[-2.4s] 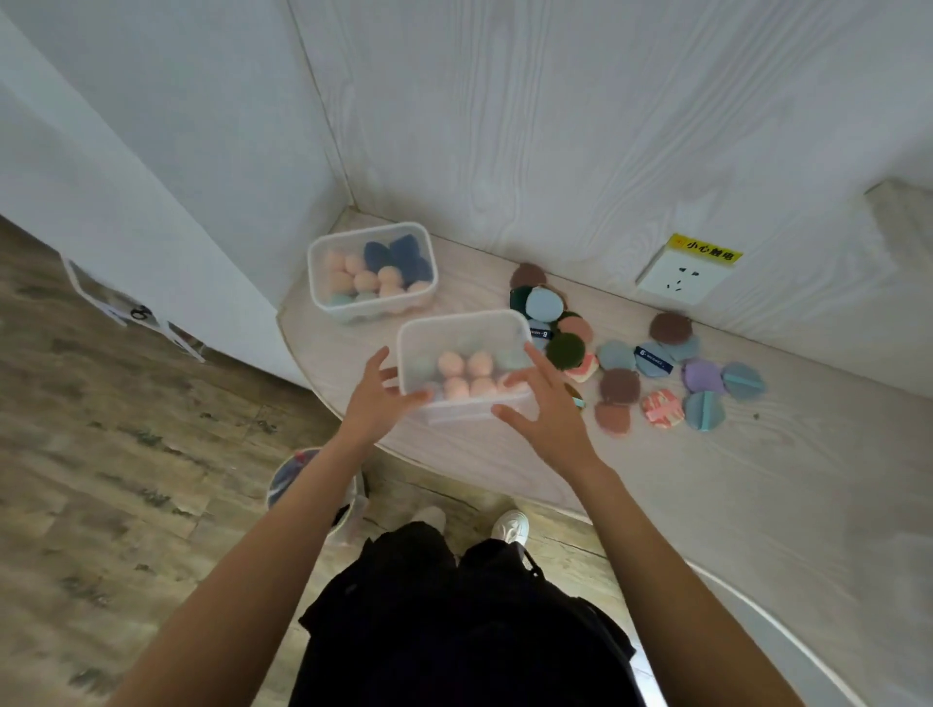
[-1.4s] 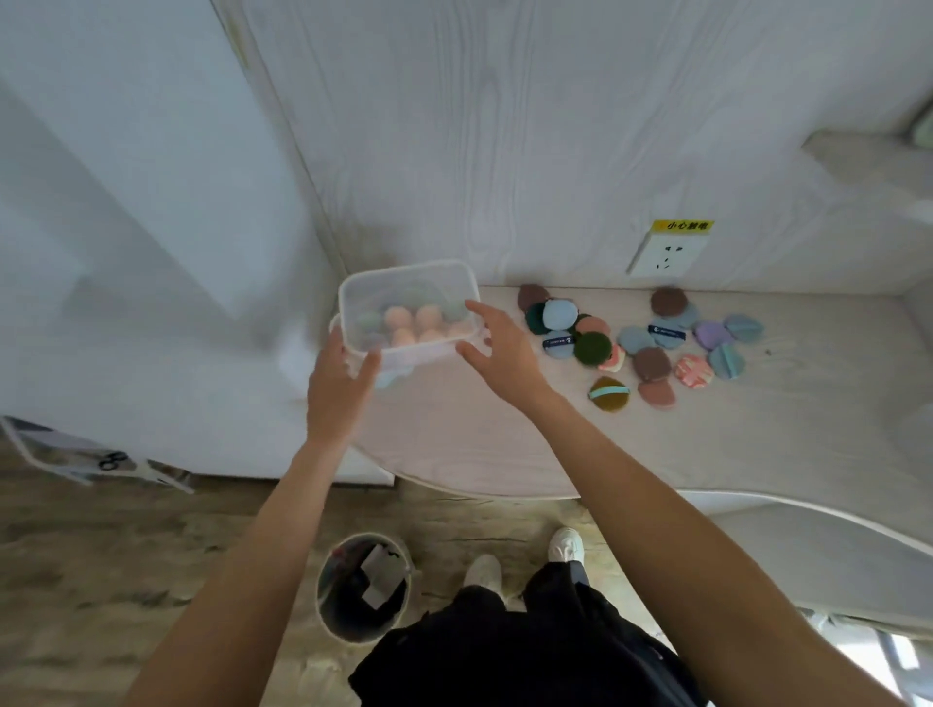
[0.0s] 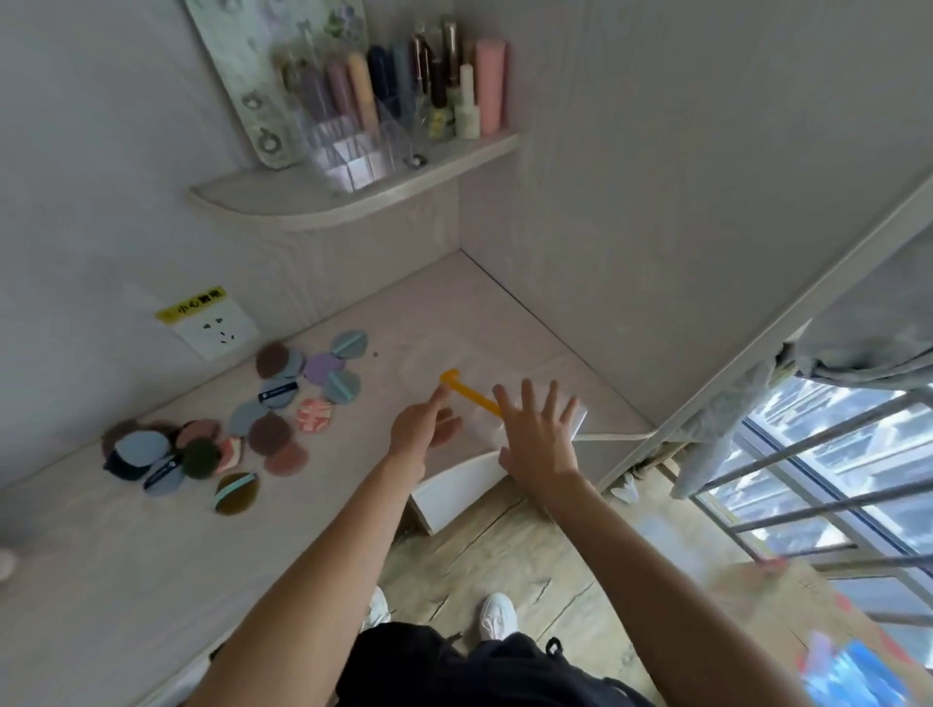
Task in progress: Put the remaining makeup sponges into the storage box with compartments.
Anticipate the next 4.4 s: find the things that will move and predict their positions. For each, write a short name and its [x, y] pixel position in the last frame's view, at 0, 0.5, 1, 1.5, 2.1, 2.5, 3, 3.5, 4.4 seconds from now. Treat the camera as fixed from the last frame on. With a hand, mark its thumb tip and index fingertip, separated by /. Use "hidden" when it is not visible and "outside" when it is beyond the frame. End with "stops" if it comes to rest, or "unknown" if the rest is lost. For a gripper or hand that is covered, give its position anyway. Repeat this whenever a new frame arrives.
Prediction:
clear compartment box with yellow handle: [474, 394] [465, 409] [443, 400] stops
round brown puff: [270, 434] [270, 434] [270, 434] [270, 434] [273, 431] [268, 437] [395, 342] [397, 346] [395, 351]
gray-blue puff with teal ribbon: [341, 386] [341, 386] [341, 386] [341, 386] [341, 386] [341, 410] [439, 338] [407, 335] [405, 358]
left hand: [452, 382]/[453, 410] [413, 371]/[415, 387] [440, 410]/[395, 372] [339, 412]/[333, 396] [272, 443]/[266, 416] [264, 430]/[267, 417] [390, 341]/[383, 338] [407, 343]/[388, 337] [340, 351]/[334, 331]
right hand: [512, 457]/[500, 392] [470, 433]/[477, 374] [483, 435]/[489, 378] [399, 436]/[404, 402] [348, 393]/[332, 367] [346, 397]/[344, 387] [451, 342]/[453, 336] [415, 320]/[412, 318] [411, 337]/[414, 341]

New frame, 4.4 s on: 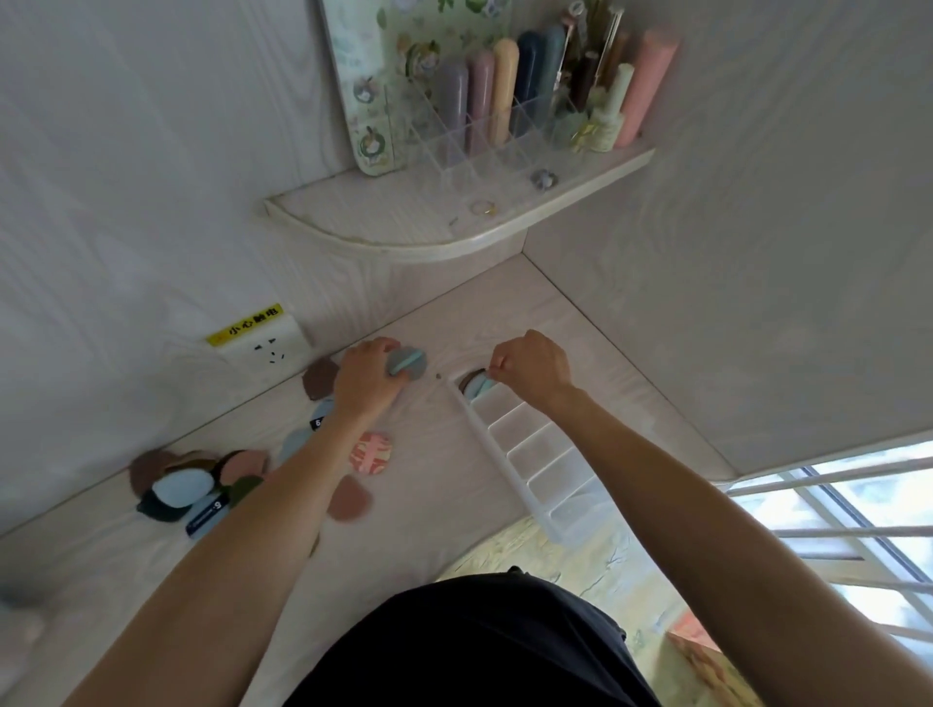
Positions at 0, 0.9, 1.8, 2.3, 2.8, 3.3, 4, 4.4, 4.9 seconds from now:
gray-blue puff with teal ribbon: [407, 363] [480, 377] [483, 381] stops
pink patterned puff: [370, 452] [370, 452] [370, 452] [370, 452] [370, 452] [371, 452] [371, 452] [375, 432] [497, 387]
purple puff: [378, 392] [378, 392] [378, 392] [378, 392] [378, 392] [378, 392] [375, 397] [491, 399] [572, 387]
left hand: [403, 372]/[394, 347] [473, 377]/[464, 371] [482, 379]/[457, 380] [484, 378]/[466, 373] [480, 372]/[468, 368] [465, 372]/[462, 369] [372, 455]/[364, 426] [384, 428]/[372, 425] [506, 385]/[485, 390]
right hand: [489, 365]/[491, 368] [486, 363]/[505, 326] [492, 362]/[493, 361] [488, 365]/[489, 362] [483, 368]/[485, 372] [491, 361]/[495, 359] [387, 400]/[377, 367] [507, 398]/[499, 388] [585, 392]/[587, 385]

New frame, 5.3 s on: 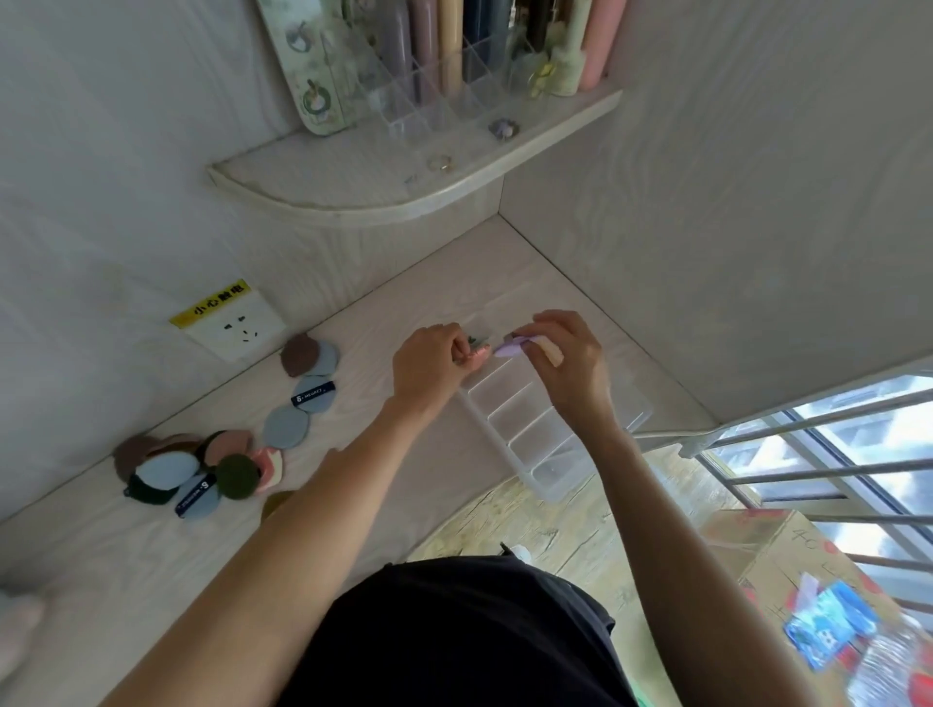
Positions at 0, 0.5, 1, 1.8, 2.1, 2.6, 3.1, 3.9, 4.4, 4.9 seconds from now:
purple puff: [510, 348] [481, 356] [473, 373] [475, 371] hidden hidden hidden hidden hidden hidden
blue puff with navy ribbon: [313, 394] [313, 394] [313, 394] [373, 378] [470, 366] [484, 366] stops
plain gray-blue round puff: [286, 427] [286, 427] [286, 427] [286, 427] [286, 427] [286, 427] [286, 427] [286, 427] [295, 415] [454, 368]
left hand: [489, 347]/[465, 351] [482, 361]/[462, 350] [441, 359]/[436, 348] [366, 374]/[356, 359] [459, 367]/[458, 349] [481, 369]/[477, 360] [468, 365]/[456, 349] [427, 352]/[427, 340] [302, 411]/[296, 399] [460, 356]/[462, 345]
right hand: [531, 341]/[521, 334] [499, 344]/[492, 346] [473, 355]/[481, 336] [481, 348]/[489, 343] [484, 352]/[484, 346] [485, 345]/[482, 347] [484, 338]/[486, 340] [474, 346]/[487, 340] [475, 345]/[495, 341] [475, 349]/[491, 353]

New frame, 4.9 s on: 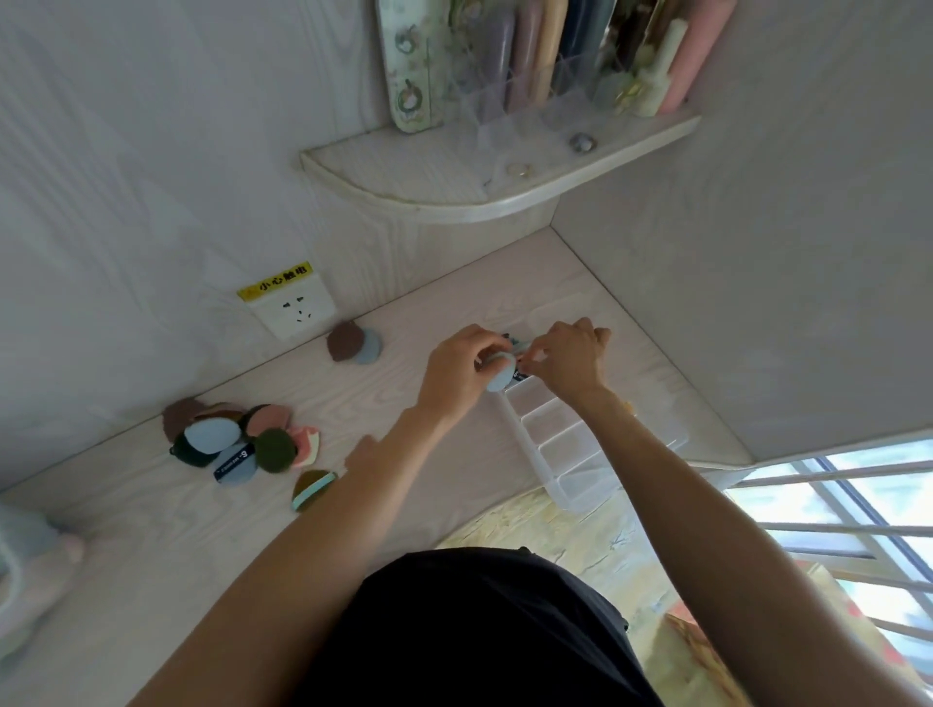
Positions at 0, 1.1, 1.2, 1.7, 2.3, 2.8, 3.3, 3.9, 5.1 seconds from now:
plain gray-blue round puff: [499, 370] [514, 367] [515, 372] [522, 373] [523, 372] [524, 370] [528, 365] [518, 371] [517, 378]
left hand: [506, 360]/[508, 349] [511, 357]/[512, 349] [515, 366]/[519, 356] [519, 366]/[516, 357] [518, 357]/[515, 354] [520, 353]/[509, 351] [510, 368]/[499, 362] stops
right hand: [518, 354]/[533, 361] [525, 352]/[527, 352] [525, 354]/[527, 350] [522, 356]/[525, 351] [532, 351]/[526, 349] [535, 354]/[533, 351] [540, 356]/[534, 352] [524, 353]/[527, 355] [525, 358]/[533, 354]

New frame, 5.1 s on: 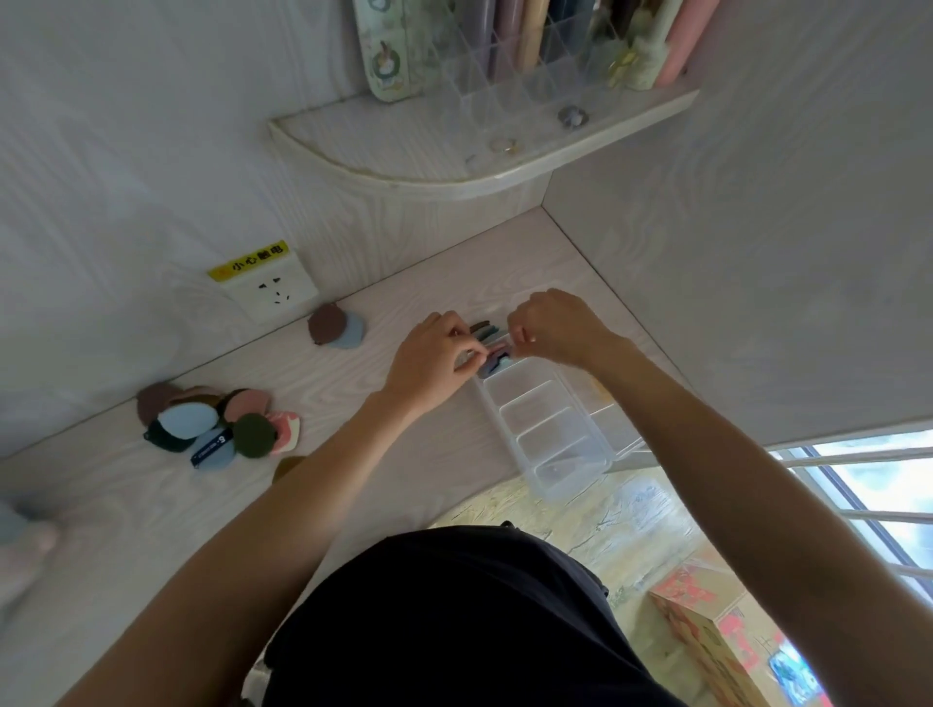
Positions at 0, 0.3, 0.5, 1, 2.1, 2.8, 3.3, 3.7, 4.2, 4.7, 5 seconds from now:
olive puff with mint ribbon: [287, 468] [287, 468] [285, 485] [277, 498] [510, 380] [509, 383] [502, 379] [501, 378] hidden hidden hidden
dusty pink puff: hidden [348, 443] [345, 446] [364, 450] [527, 379] [515, 386] stops
dark brown teardrop puff: [327, 324] [327, 324] [327, 324] [327, 324] [327, 324] [327, 324] [339, 328] [408, 365] [507, 374] [510, 376] [516, 379]
left hand: [482, 358]/[480, 348] [338, 420]/[338, 397] [294, 482]/[278, 465] [300, 493]/[272, 472] [508, 374]/[491, 358] [383, 371]/[365, 349] [339, 346]/[333, 319] [401, 369]/[404, 361] [491, 384]/[493, 369] [494, 375]/[493, 363] [514, 385]/[506, 373]
right hand: [510, 345]/[519, 340] [427, 383]/[422, 377] [357, 439]/[348, 406] [360, 448]/[376, 441] [532, 370]/[526, 366] [506, 368]/[518, 349] [518, 362]/[526, 357] [515, 363]/[523, 357] [527, 365]/[528, 359] [528, 379]/[532, 370] [526, 366]/[530, 360]

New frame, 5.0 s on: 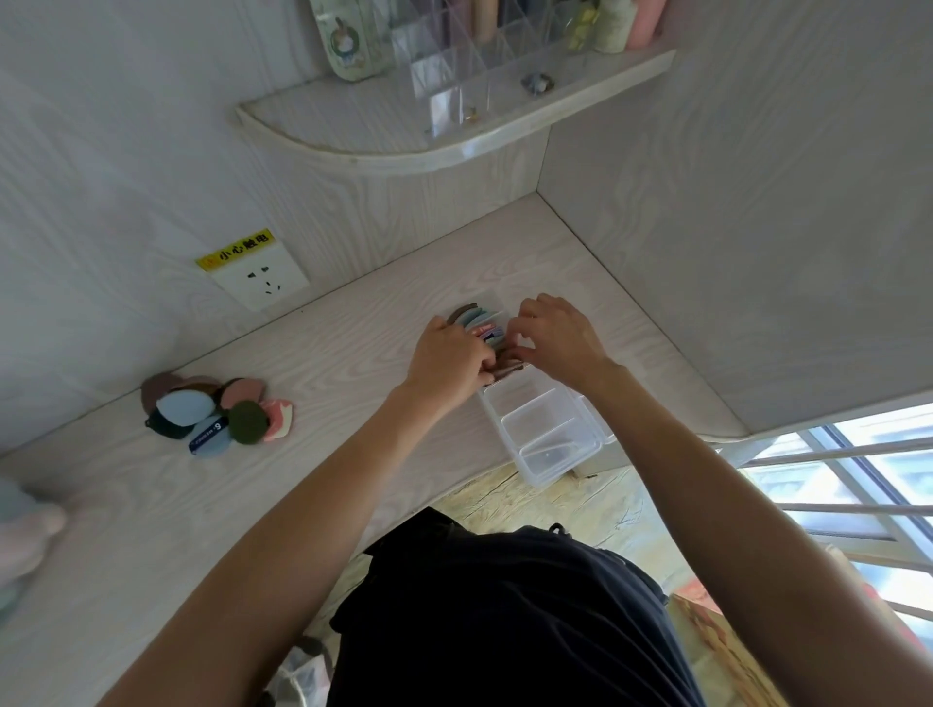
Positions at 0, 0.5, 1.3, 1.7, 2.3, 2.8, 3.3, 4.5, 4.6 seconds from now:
plain blue puff: [345, 320] [345, 320] [384, 377] [404, 406] [582, 384] [547, 377] [529, 381] [513, 394] [514, 390]
dark green round puff: [246, 423] [246, 423] [249, 421] [262, 418] [507, 387] [514, 380] [509, 380] [501, 387] [501, 387]
left hand: [501, 367]/[494, 356] [510, 358]/[486, 356] [240, 440]/[236, 397] [256, 418]/[242, 407] [512, 385]/[512, 363] [523, 386]/[509, 369] [525, 380]/[512, 365] [478, 385]/[483, 370] [418, 389]/[424, 375]
right hand: [516, 349]/[520, 342] [507, 341]/[513, 338] [414, 379]/[398, 362] [385, 412]/[388, 394] [599, 391]/[596, 381] [561, 372]/[548, 365] [532, 362]/[513, 362] [516, 382]/[517, 366] [517, 384]/[515, 371]

